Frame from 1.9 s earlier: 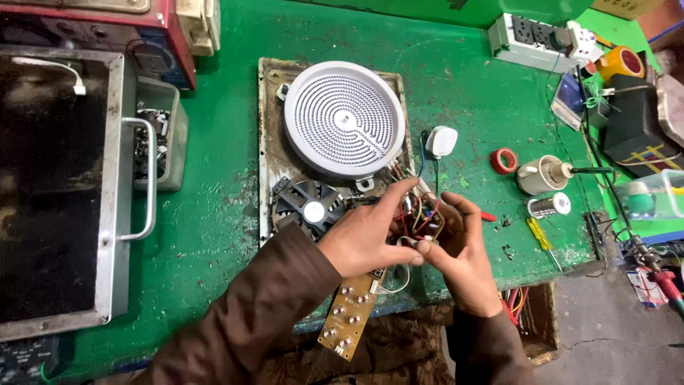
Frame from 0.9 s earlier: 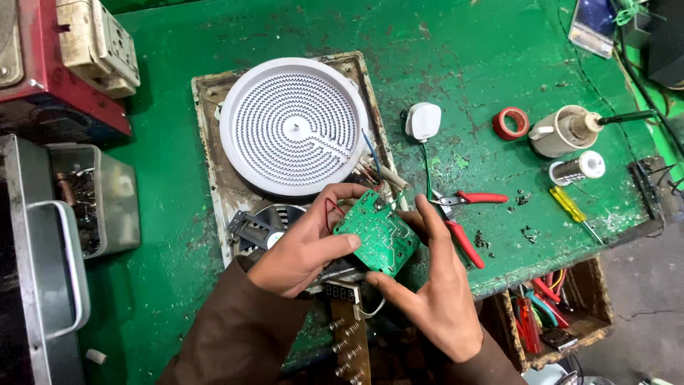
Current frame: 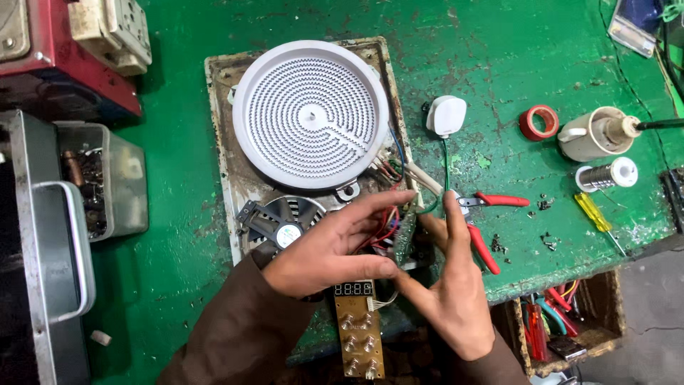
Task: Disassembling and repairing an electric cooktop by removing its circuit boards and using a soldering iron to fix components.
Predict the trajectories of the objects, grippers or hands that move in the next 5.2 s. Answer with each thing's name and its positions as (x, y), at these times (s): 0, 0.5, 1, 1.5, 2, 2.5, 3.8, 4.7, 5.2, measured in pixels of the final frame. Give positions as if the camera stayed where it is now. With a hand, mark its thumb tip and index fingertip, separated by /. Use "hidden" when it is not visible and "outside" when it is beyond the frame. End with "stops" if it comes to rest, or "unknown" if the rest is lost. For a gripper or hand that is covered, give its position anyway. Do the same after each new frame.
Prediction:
green circuit board: (398, 233) (424, 232) (424, 234) (388, 231) stops
wire with white sleeve: (423, 178) (423, 178) (423, 178) (423, 178) (423, 178) (423, 178) (423, 178) (396, 178) (397, 178)
left hand: (394, 269)/(408, 194) (384, 264)/(394, 186) (383, 263)/(392, 187) (371, 226)/(386, 194) (365, 222)/(384, 192) (357, 219)/(374, 193) (365, 219)/(382, 190) stops
right hand: (390, 273)/(452, 196) (397, 269)/(445, 189) (398, 269)/(446, 192) (373, 273)/(424, 180) (382, 261)/(436, 183) (389, 258)/(434, 186) (414, 226)/(433, 184) (409, 206)/(411, 206) (411, 206)/(413, 203)

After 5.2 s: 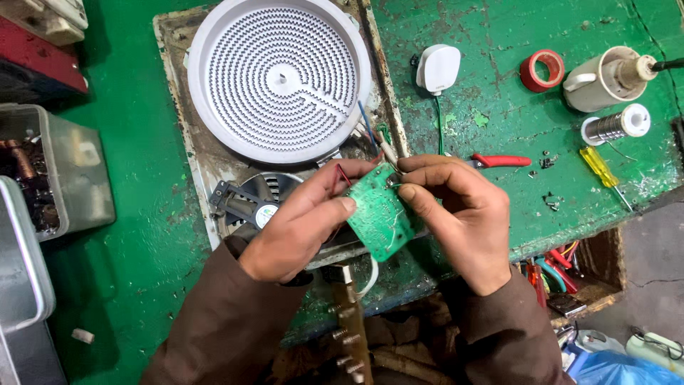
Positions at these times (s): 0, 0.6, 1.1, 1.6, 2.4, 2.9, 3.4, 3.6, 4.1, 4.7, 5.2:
green circuit board: (381, 211) (381, 213) (389, 206) (388, 214) (397, 258) (397, 258) (392, 263) (390, 264) (384, 264) stops
red and green soldering iron: hidden hidden hidden hidden hidden hidden outside outside (525, 346) (504, 326) (509, 291)
wire with white sleeve: (389, 153) (388, 153) (395, 142) (411, 167) (411, 167) (411, 167) (411, 167) (411, 167) (411, 167) hidden hidden
left hand: (352, 203)/(375, 170) (346, 189)/(371, 168) (357, 184)/(379, 161) (360, 203)/(384, 170) (365, 224)/(401, 189) (398, 210)/(404, 195) (408, 209)/(409, 201) (402, 200)/(406, 200) (407, 212)/(404, 210) (403, 206)/(403, 208) (399, 208)/(401, 208)
right hand: (403, 188)/(405, 185) (404, 178)/(406, 180) (412, 165)/(413, 169) (451, 169)/(441, 158) unknown

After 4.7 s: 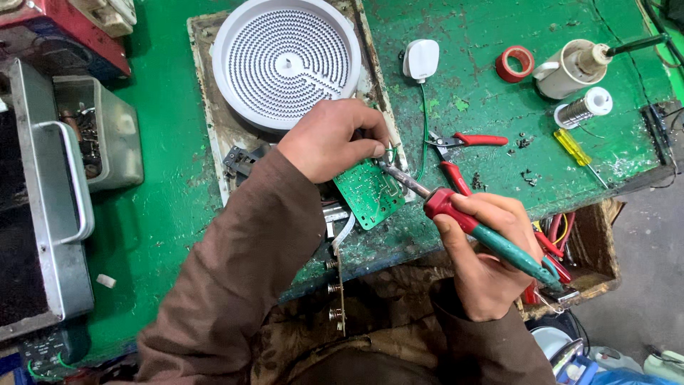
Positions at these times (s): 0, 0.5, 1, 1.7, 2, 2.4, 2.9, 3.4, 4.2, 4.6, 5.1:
red and green soldering iron: (465, 219) (462, 193) (455, 191) (479, 203) (452, 203) (436, 196) (438, 193) (497, 215) outside outside outside
left hand: (383, 148)/(384, 150) (380, 149)/(382, 149) (378, 148)/(377, 149) (376, 139)/(373, 145) (379, 136)/(374, 143) (378, 140)/(374, 145) (373, 143)/(371, 149) (375, 141)/(371, 147) (362, 144)/(370, 136) (375, 139)/(370, 138) (375, 160)/(368, 154)
right hand: (441, 212)/(461, 199) (450, 191)/(465, 180) (447, 190)/(462, 177) (468, 202)/(485, 190) (441, 208)/(462, 194) (434, 210)/(453, 192) (437, 212)/(455, 196) (497, 219)/(516, 209) outside outside outside

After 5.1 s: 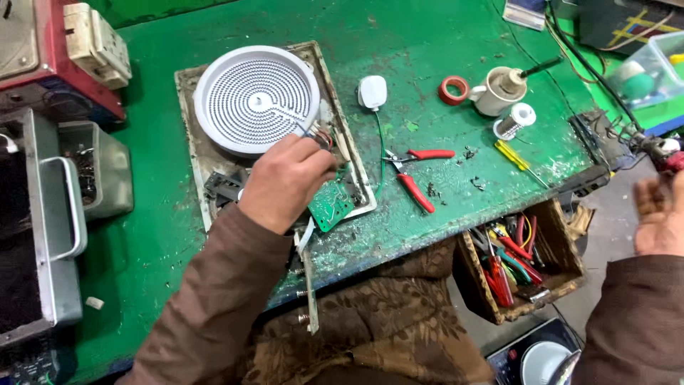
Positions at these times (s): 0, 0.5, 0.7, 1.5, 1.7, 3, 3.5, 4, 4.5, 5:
red and green soldering iron: (668, 158) (638, 160) stops
red-handled wire cutters: (413, 169) (413, 169) (413, 169) (413, 169) (413, 169) (410, 158) (395, 155) (390, 156) (374, 147) (375, 149)
wire with white sleeve: hidden (349, 164) (345, 151) (353, 121) (351, 129) (357, 126) (362, 132) (359, 128) (352, 124) (349, 132)
left hand: (335, 174)/(326, 168) (341, 181)/(333, 174) (343, 180)/(336, 174) (283, 163)/(287, 142) (268, 150)/(267, 141) (357, 131)/(366, 120) (363, 134)/(370, 127) (361, 132)/(363, 122) (356, 129)/(360, 119) (361, 137)/(357, 121)
right hand: (680, 177)/(669, 175) (382, 180)/(375, 164) (359, 171)/(357, 155) (379, 125)/(381, 105) (389, 140)/(377, 122) (396, 159)/(392, 133) (385, 151)/(380, 136) (379, 155)/(374, 121) (369, 150)/(360, 112) (370, 154)/(360, 125)

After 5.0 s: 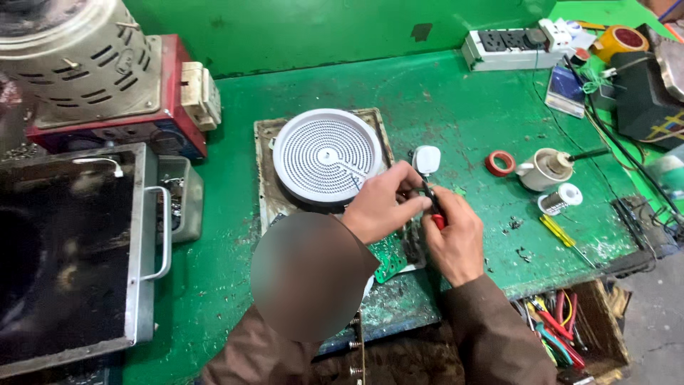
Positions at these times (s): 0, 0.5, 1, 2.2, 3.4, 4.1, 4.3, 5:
red-handled wire cutters: (435, 211) (434, 208) (465, 204) (470, 197) (465, 190) stops
wire with white sleeve: (411, 192) (411, 197) (395, 186) (408, 188) (419, 201) (420, 208) stops
left hand: (425, 199)/(421, 184) (424, 200)/(410, 191) (333, 168)/(332, 157) (411, 192)/(424, 180) (417, 200)/(424, 200) (422, 208)/(422, 207) stops
right hand: (429, 215)/(424, 188) (416, 208)/(414, 181) (443, 207)/(443, 180) (440, 216)/(450, 189) (434, 205)/(433, 200) (432, 220)/(443, 201) (442, 214)/(440, 206) (428, 214)/(424, 217)

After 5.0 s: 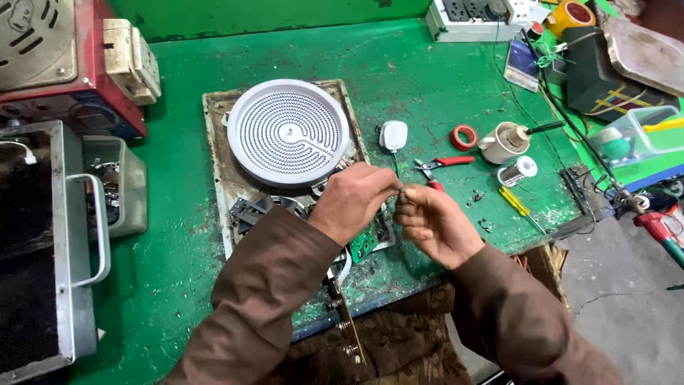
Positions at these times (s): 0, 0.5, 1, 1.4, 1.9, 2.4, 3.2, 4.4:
green circuit board: (363, 241) (363, 241) (363, 241) (363, 241) (363, 241) (363, 241) (363, 241) (365, 223)
wire with white sleeve: (398, 189) (398, 188) (398, 189) (397, 192) (400, 191) (399, 189) (403, 190) (374, 172)
left hand: (397, 187)/(397, 188) (397, 190)/(397, 188) (396, 189)/(400, 187) (398, 190)/(398, 191) (399, 190)/(401, 190) (397, 192)/(402, 189) (399, 194)/(399, 189) (369, 170)/(376, 159)
right hand: (405, 193)/(400, 196) (408, 193)/(410, 194) (412, 193)/(414, 184) (405, 195)/(412, 205) (410, 194)/(410, 196) (416, 196)/(417, 187) (409, 206)/(411, 184) (352, 257)/(387, 205)

